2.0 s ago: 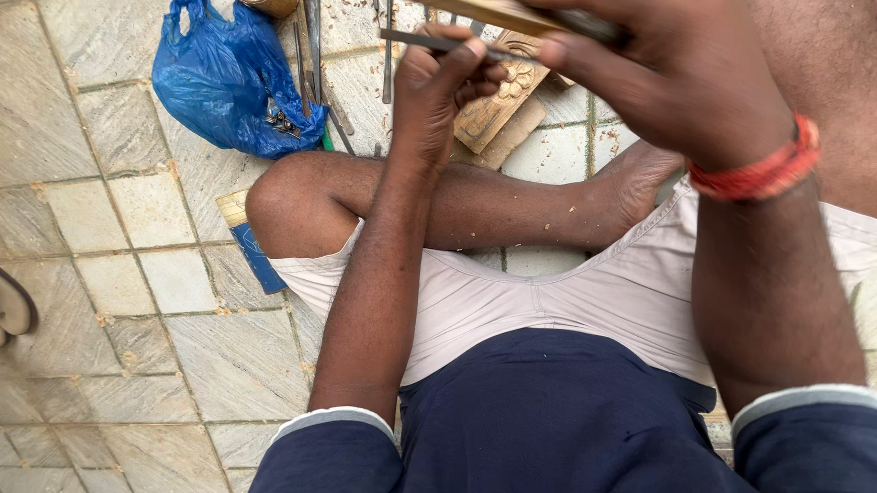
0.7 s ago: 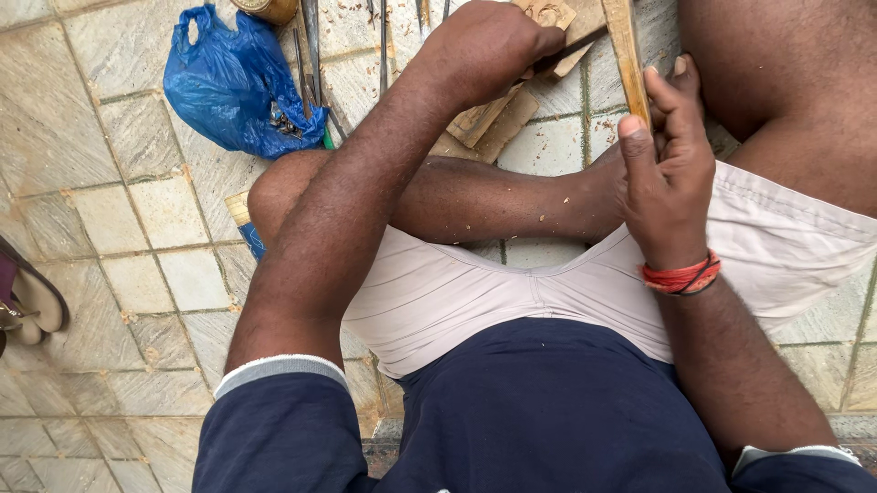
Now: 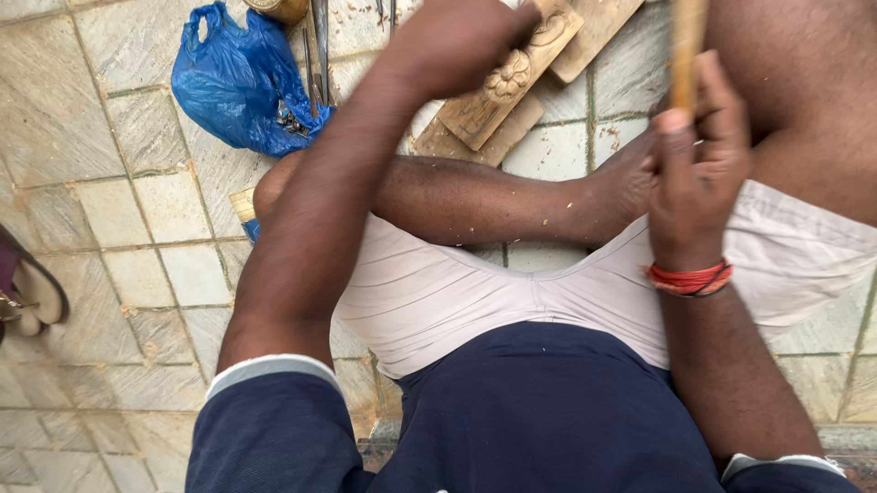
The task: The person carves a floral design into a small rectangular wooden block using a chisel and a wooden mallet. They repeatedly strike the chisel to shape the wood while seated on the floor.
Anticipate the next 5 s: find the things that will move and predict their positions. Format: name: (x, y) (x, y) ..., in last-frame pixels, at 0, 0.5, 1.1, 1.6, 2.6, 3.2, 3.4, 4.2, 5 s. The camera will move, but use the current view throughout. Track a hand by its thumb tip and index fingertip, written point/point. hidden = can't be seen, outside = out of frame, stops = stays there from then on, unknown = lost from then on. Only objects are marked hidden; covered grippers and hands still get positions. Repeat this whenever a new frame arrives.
flat wooden mallet stick: (687, 55) (679, 37) (700, 18) (716, 15) (701, 0) (691, 5) (697, 5) (685, 7) (699, 25)
flower-carved wooden block: (510, 75) (510, 75) (510, 75) (536, 80) (534, 40) stops
wide dark steel chisel: (469, 27) (394, 9) (390, 46) (390, 46) (390, 46) (390, 46) (383, 12) hidden (387, 57)
thin dark steel chisel: hidden hidden (422, 4) (422, 4) (422, 4) (422, 4) (422, 4) (422, 4) (505, 22)
left hand: (502, 39)/(521, 32) (403, 59)/(399, 42) (509, 114)/(457, 52) (532, 157)/(492, 107) (381, 60)/(376, 50) (412, 73)/(408, 77) (411, 47)/(405, 49) (413, 13)/(399, 4) (507, 48)/(502, 8)
right hand: (670, 111)/(695, 66) (678, 91)/(686, 49) (696, 87)/(696, 46) (703, 86)/(709, 46) (695, 64)/(690, 33) (682, 80)/(681, 50) (685, 79)/(683, 52) (677, 82)/(678, 49) (684, 86)/(696, 45)

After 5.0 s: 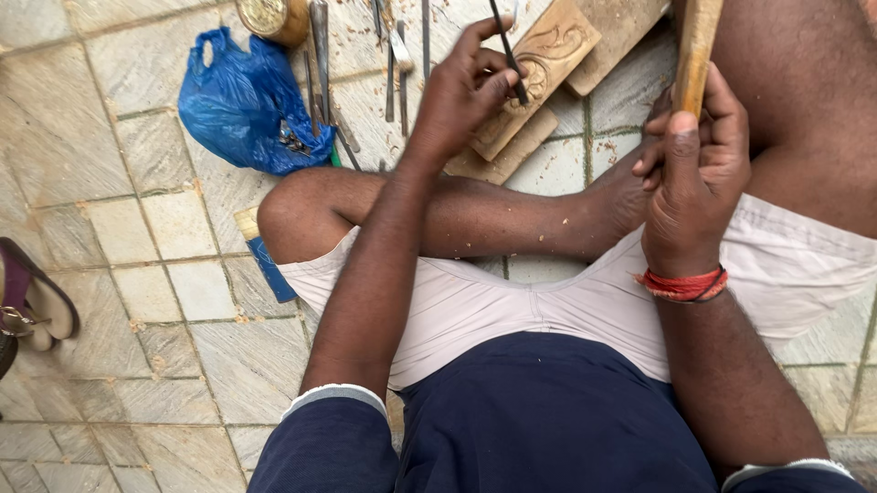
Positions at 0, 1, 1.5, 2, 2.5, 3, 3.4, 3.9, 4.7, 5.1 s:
flat wooden mallet stick: (697, 58) (623, 82) (576, 65) (634, 60) (712, 87) (675, 66) (657, 73) (642, 76) (494, 43) (518, 31)
thin dark steel chisel: (507, 49) (524, 58) (535, 68) (538, 74) (546, 75) (488, 68) (494, 78) (494, 75) hidden hidden
left hand: (508, 73)/(503, 35) (522, 85)/(526, 66) (525, 87)/(529, 67) (520, 90)/(531, 68) (515, 92)/(534, 68) (506, 73)/(498, 64) (513, 80)/(503, 72) (511, 77)/(506, 73) (520, 92)/(509, 78) (524, 85)/(510, 69)
right hand: (684, 116)/(695, 75) (612, 128)/(644, 75) (599, 146)/(616, 92) (624, 142)/(656, 77) (596, 152)/(624, 88) (661, 116)/(703, 59) (642, 122)/(686, 57) (627, 137)/(673, 68) (580, 139)/(605, 61) (578, 123)/(578, 62)

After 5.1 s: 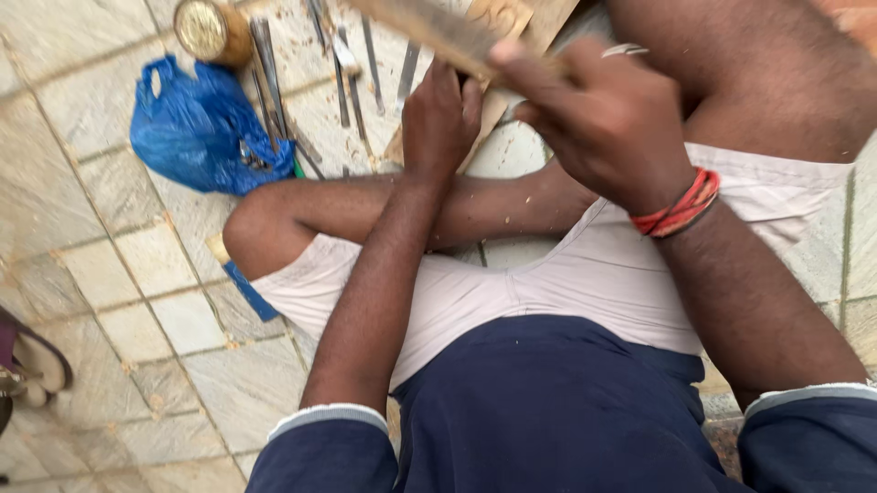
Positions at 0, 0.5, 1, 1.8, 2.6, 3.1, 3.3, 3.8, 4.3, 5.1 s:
flat wooden mallet stick: (438, 30) (423, 27) (427, 39) (514, 18) (627, 29) (518, 30) (540, 55) (603, 36) (659, 9) (658, 4)
thin dark steel chisel: hidden hidden hidden (456, 79) (455, 60) (468, 59) (470, 60) (464, 48) (433, 58) (345, 67)
left hand: (475, 79)/(458, 65) (468, 83)/(455, 63) (478, 91)/(468, 76) (469, 89)/(460, 76) (470, 83)/(463, 67) (465, 84)/(465, 66) (465, 79)/(463, 61) (463, 77)/(460, 65) (458, 67)/(444, 61) (367, 87)/(363, 89)
right hand: (518, 111)/(501, 52) (520, 122)/(500, 57) (528, 125)/(498, 66) (552, 98)/(547, 37) (623, 57)/(643, 0) (537, 108)/(549, 45) (543, 112)/(551, 34) (596, 73)/(618, 8) (656, 30)/outside (653, 33)/outside

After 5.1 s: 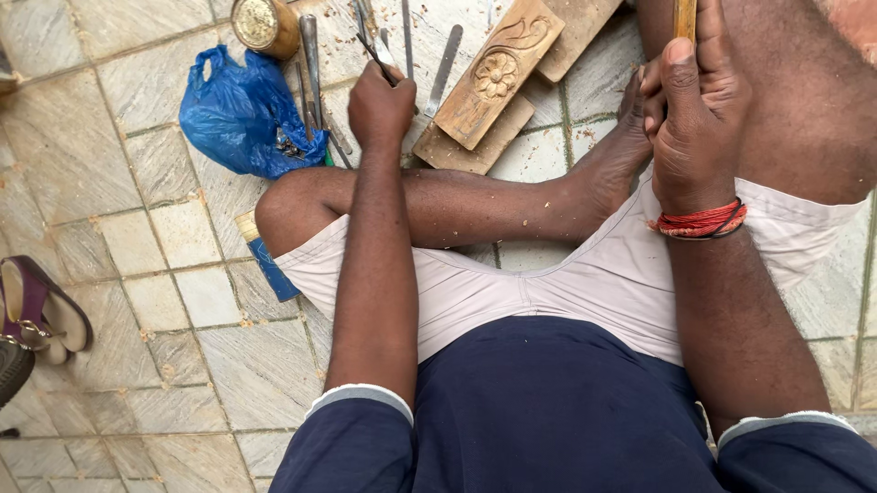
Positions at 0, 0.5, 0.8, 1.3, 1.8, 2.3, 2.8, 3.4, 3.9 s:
flat wooden mallet stick: (684, 21) outside outside (686, 19) (681, 23) (586, 71) (497, 90) (409, 98) (396, 108)
flower-carved wooden block: (499, 73) (531, 70) (516, 93) (464, 102) stops
thin dark steel chisel: (377, 60) (507, 75) (491, 67) (463, 53) (457, 92) (459, 105) (460, 109) hidden hidden
left hand: (395, 82)/(391, 83) (510, 125)/(490, 79) (494, 133)/(473, 109) (478, 72)/(495, 82) (482, 97)/(482, 91) (478, 104)/(470, 101) (479, 107)/(472, 105) (485, 117)/(472, 118) (481, 122)/(468, 121)
right hand: (677, 46)/outside (697, 44)/outside (708, 43)/outside (688, 54)/(707, 11) (674, 58)/(699, 12) (587, 105)/(599, 45) (527, 134)/(525, 73) (492, 134)/(460, 103) (487, 139)/(462, 105)

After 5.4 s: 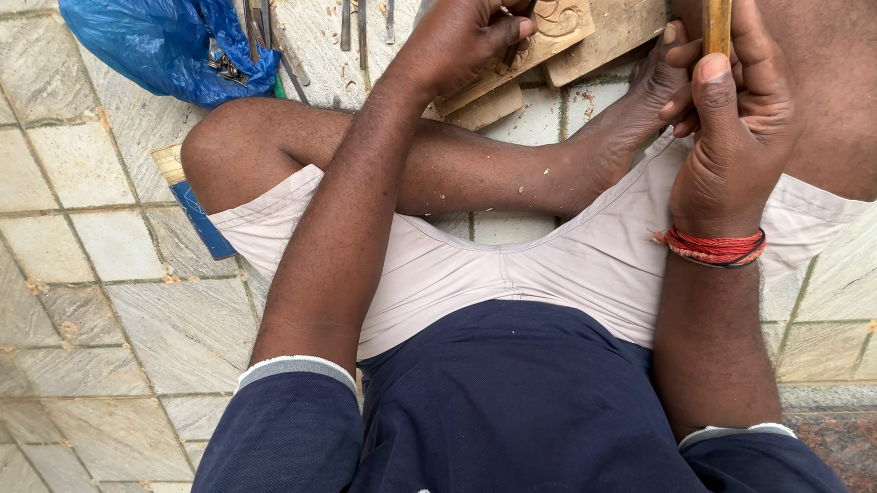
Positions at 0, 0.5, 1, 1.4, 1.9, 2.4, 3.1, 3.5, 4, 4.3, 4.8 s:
flat wooden mallet stick: (717, 27) (717, 29) (702, 48) (628, 49) (643, 47) (695, 46) (620, 57) (612, 58) (606, 57) (426, 84) (385, 58)
thin dark steel chisel: hidden hidden (586, 21) (590, 40) (585, 52) (525, 58) (448, 65) stops
left hand: (532, 24)/(535, 21) (543, 37)/(567, 5) (540, 52)/(587, 9) (555, 55)/(595, 36) (537, 63)/(585, 42) (505, 23)/outside (466, 56)/(456, 56) (467, 57)/(459, 57) (473, 58)/(464, 59) (473, 83)/(461, 79) (468, 76)/(459, 77)
right hand: (710, 58)/(732, 10) (706, 67)/(742, 14) (655, 90)/(708, 25) (597, 127)/(638, 63) (608, 122)/(649, 63) (654, 108)/(707, 59) (607, 121)/(645, 64) (604, 126)/(638, 68) (591, 126)/(631, 63) (533, 123)/(521, 75) (514, 102)/(495, 52)

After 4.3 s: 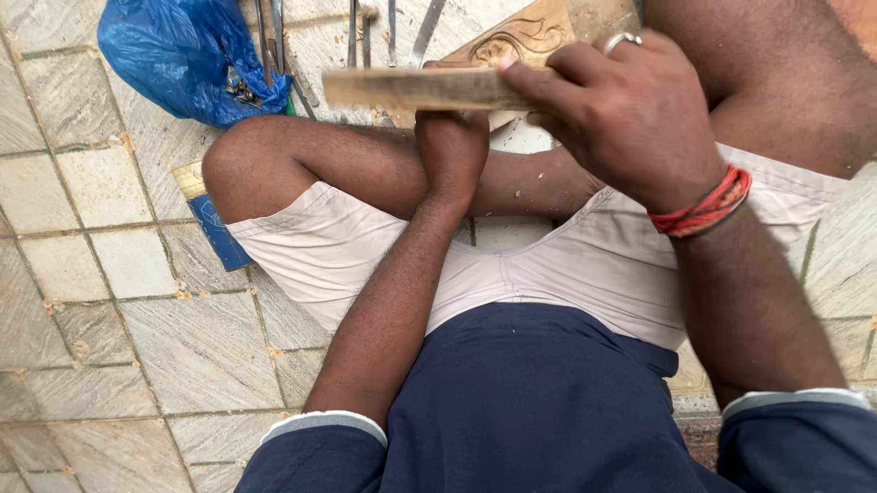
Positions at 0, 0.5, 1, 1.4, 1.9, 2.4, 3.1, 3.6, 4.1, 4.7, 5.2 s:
flat wooden mallet stick: (432, 89) (395, 61) (514, 24) (450, 60) (470, 64) (709, 3) outside outside outside outside (685, 4)
wide dark steel chisel: (352, 33) (352, 33) (352, 33) (352, 33) (352, 33) (352, 33) hidden hidden outside outside (469, 24)
thin dark steel chisel: (463, 67) (466, 62) (468, 57) (463, 35) (455, 6) outside outside outside stops
left hand: (476, 91)/(464, 88) (471, 84)/(462, 86) (475, 67)/(468, 66) (471, 78)/(463, 82) (478, 84)/(473, 97) (436, 17)/(426, 10) outside outside (409, 26)/(388, 26) (452, 44)/(430, 30) (480, 54)/(471, 40)
right hand: (536, 124)/(523, 78) (518, 102)/(499, 53) (577, 85)/(592, 12) (549, 99)/(542, 35) (567, 101)/(574, 47) (703, 32)/outside (709, 23)/outside (702, 23)/outside (701, 25)/outside (697, 20)/outside (683, 26)/outside

